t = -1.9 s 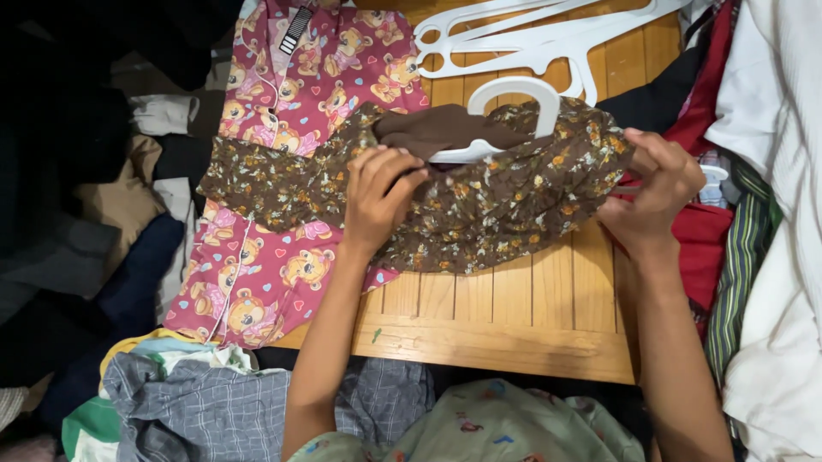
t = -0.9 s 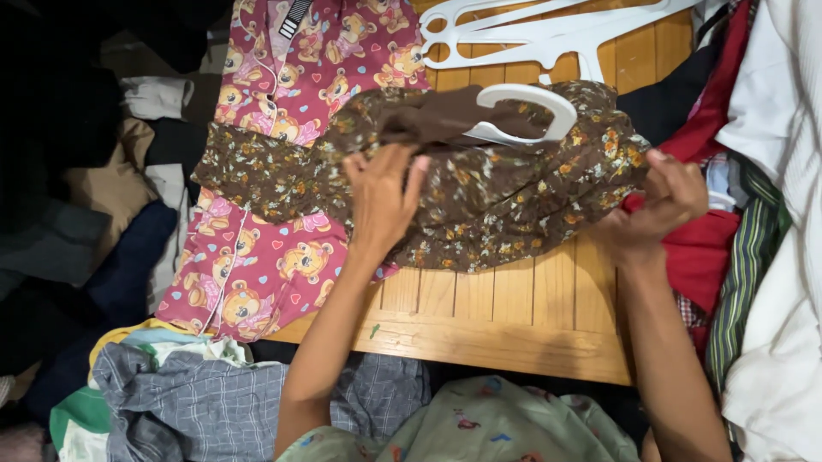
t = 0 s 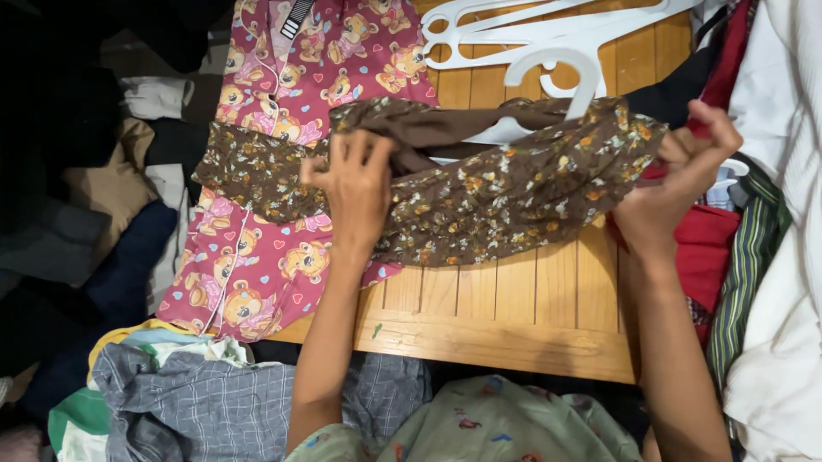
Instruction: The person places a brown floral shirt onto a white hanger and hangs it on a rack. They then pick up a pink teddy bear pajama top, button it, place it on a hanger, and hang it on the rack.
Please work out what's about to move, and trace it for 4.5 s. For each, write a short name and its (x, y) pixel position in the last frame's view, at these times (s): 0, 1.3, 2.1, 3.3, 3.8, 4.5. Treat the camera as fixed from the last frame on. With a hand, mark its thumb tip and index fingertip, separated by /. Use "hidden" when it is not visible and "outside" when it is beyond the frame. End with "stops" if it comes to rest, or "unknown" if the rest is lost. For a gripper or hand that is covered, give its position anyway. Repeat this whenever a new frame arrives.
white plastic hanger: (514, 128) (558, 122) (551, 112) (583, 101) (538, 145) (498, 185)
left hand: (381, 157)/(393, 146) (389, 148)/(355, 149) (381, 155)/(368, 141) (373, 161)/(366, 159) (372, 175)/(354, 172) (385, 178)/(387, 184)
right hand: (633, 144)/(687, 113) (695, 146)/(738, 130) (657, 119)/(732, 93) (636, 137)/(673, 107) (652, 133)/(708, 119) (612, 158)/(657, 140)

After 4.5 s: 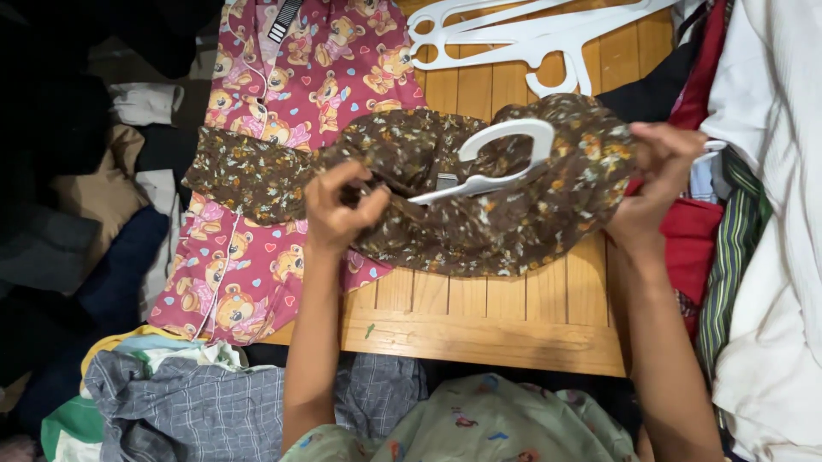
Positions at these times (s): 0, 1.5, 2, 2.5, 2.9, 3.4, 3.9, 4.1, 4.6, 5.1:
brown floral shirt: (469, 205) (468, 209) (470, 203) (471, 208) (467, 200) (474, 212) (469, 206) (480, 195) (499, 132) (466, 138)
white plastic hanger: (488, 181) (508, 171) (518, 146) (515, 169) (555, 138) (490, 166) (495, 163) (471, 151) (371, 68) (335, 35)
left hand: (377, 177)/(378, 183) (372, 180)/(378, 193) (318, 146)/(341, 158) (375, 234)/(363, 156) (325, 152)/(337, 135) (396, 170)/(358, 144) (437, 189)/(420, 158) (405, 179)/(398, 150) (314, 136)/(300, 118) (295, 130)/(281, 127)
right hand: (600, 152)/(643, 133) (635, 134)/(681, 122) (664, 129)/(683, 108) (662, 140)/(702, 140) (618, 149)/(686, 133) (603, 143)/(641, 121) (618, 145)/(625, 131) (643, 106)/(681, 107) (776, 123)/(788, 108) (723, 180)/(670, 152)

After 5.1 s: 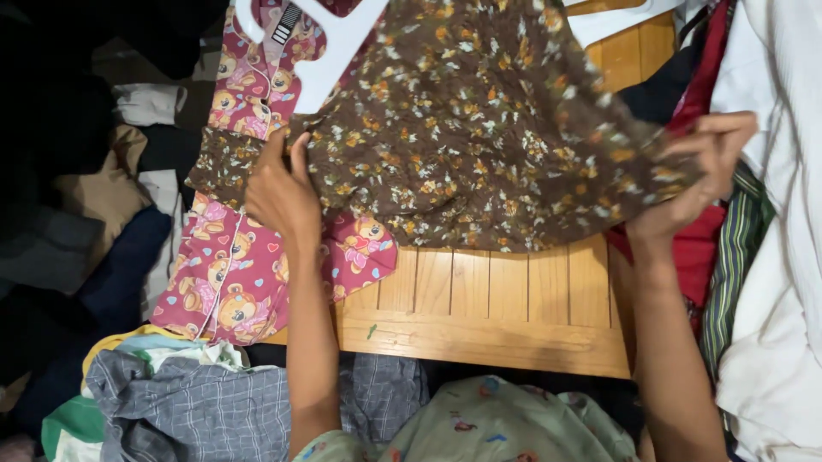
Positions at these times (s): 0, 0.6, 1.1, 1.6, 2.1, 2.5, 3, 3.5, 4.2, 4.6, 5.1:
brown floral shirt: (469, 141) (477, 161) (476, 190) (484, 186) (492, 198) (481, 206) (482, 203) (470, 159) (413, 151) (493, 120) (443, 139)
white plastic hanger: (340, 38) (530, 159) (502, 122) (458, 123) (476, 133) (494, 163) (476, 151) (345, 45) (341, 41) (341, 48) (382, 59)
left hand: (298, 132)/(284, 129) (410, 176)/(416, 177) (412, 164)/(410, 142) (385, 166)/(377, 148) (390, 166)/(387, 147) (397, 186)/(397, 165) (386, 180)/(384, 155) (296, 135)/(278, 124) (307, 132)/(290, 123) (299, 146)/(276, 128) (322, 146)/(302, 126)
right hand: (725, 185)/(671, 156) (619, 128)/(628, 169) (642, 171)/(630, 189) (638, 145)/(696, 91) (664, 124)/(652, 124) (713, 131)/(710, 128) (667, 119)/(676, 97) (570, 202)/(604, 201) (478, 232)/(495, 139) (737, 117)/(746, 113) (492, 220)/(483, 154)

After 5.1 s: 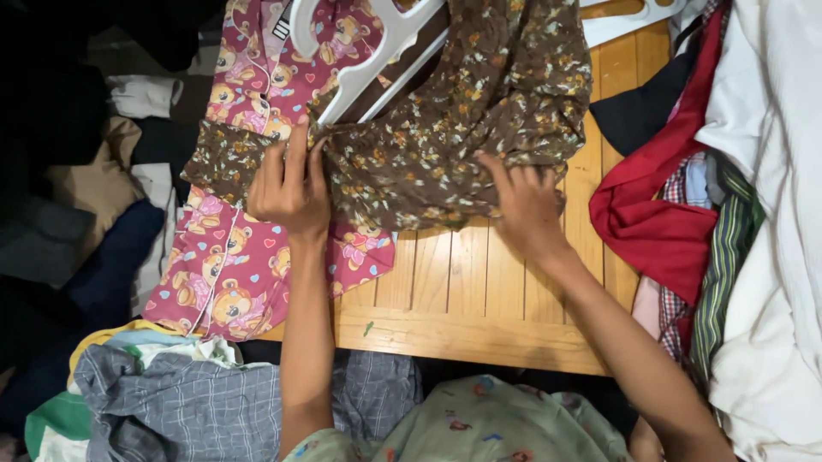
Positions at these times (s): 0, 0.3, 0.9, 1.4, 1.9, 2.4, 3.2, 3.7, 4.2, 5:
brown floral shirt: (443, 135) (488, 154) outside outside outside outside outside outside outside outside
white plastic hanger: (385, 51) (442, 122) outside outside outside outside stops
left hand: (323, 137)/(304, 116) (336, 174)/(332, 163) (755, 176)/(713, 111) outside outside outside outside/(786, 178) outside (805, 383)/(760, 371) (717, 252)/(731, 230)
right hand: (489, 218)/(482, 151) (600, 149)/(611, 130) unknown

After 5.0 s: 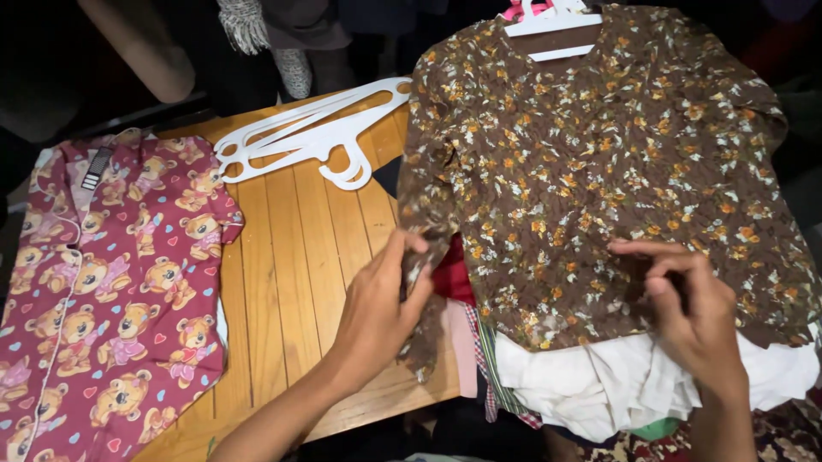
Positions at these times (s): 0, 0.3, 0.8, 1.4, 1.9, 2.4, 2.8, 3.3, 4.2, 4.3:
brown floral shirt: (597, 180) (599, 172) (485, 198) stops
pink teddy bear pajama top: (116, 289) (116, 289) (116, 289) (164, 284) (162, 295) (269, 304) (365, 285) (346, 298) (305, 285) (305, 285)
left hand: (429, 274)/(428, 255) (590, 363)/(602, 267) (414, 304)/(412, 269) (187, 386)/(174, 382) (188, 361)/(207, 344) (331, 389)/(340, 377) (241, 346)/(248, 345) (161, 258)/(154, 226) (146, 203)/(126, 194) (218, 226)/(200, 215)
right hand: (652, 276)/(648, 275) (701, 261)/(686, 231) (561, 287)/(572, 242) (324, 318)/(321, 291) (241, 277)/(223, 306) (341, 255)/(333, 239) (453, 232)/(446, 215) (319, 186)/(314, 173) (292, 190)/(278, 176) (281, 213)/(269, 205)

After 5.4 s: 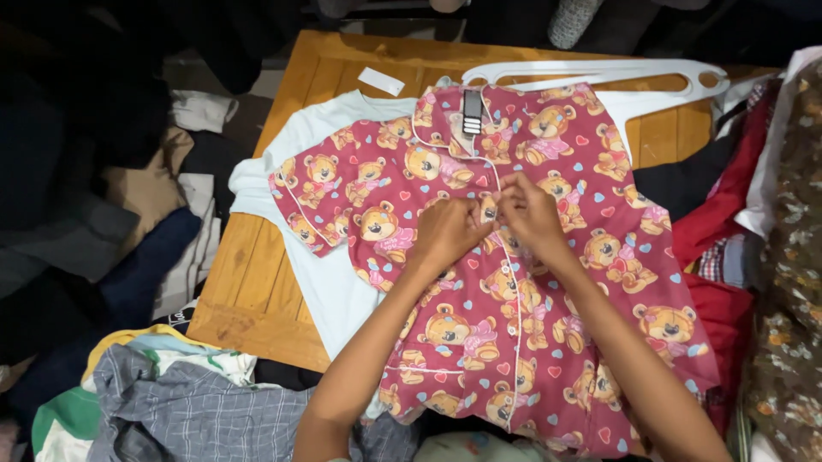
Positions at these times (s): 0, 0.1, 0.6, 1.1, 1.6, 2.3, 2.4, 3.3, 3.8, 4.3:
left hand: (490, 231)/(473, 234) (486, 233)/(474, 233) (483, 231)/(478, 226) (494, 231)/(491, 221) (492, 234)/(492, 226) (488, 233)/(490, 225) (489, 235)/(492, 225) (492, 229)/(496, 217) (475, 209)/(473, 201) (483, 212)/(479, 176)
right hand: (500, 200)/(496, 189) (507, 213)/(499, 201) (502, 229)/(499, 222) (507, 222)/(504, 221) (504, 224)/(502, 220) (503, 228)/(502, 224) (505, 228)/(503, 223) (499, 226)/(497, 219) (492, 252)/(496, 239) (493, 254)/(487, 251)

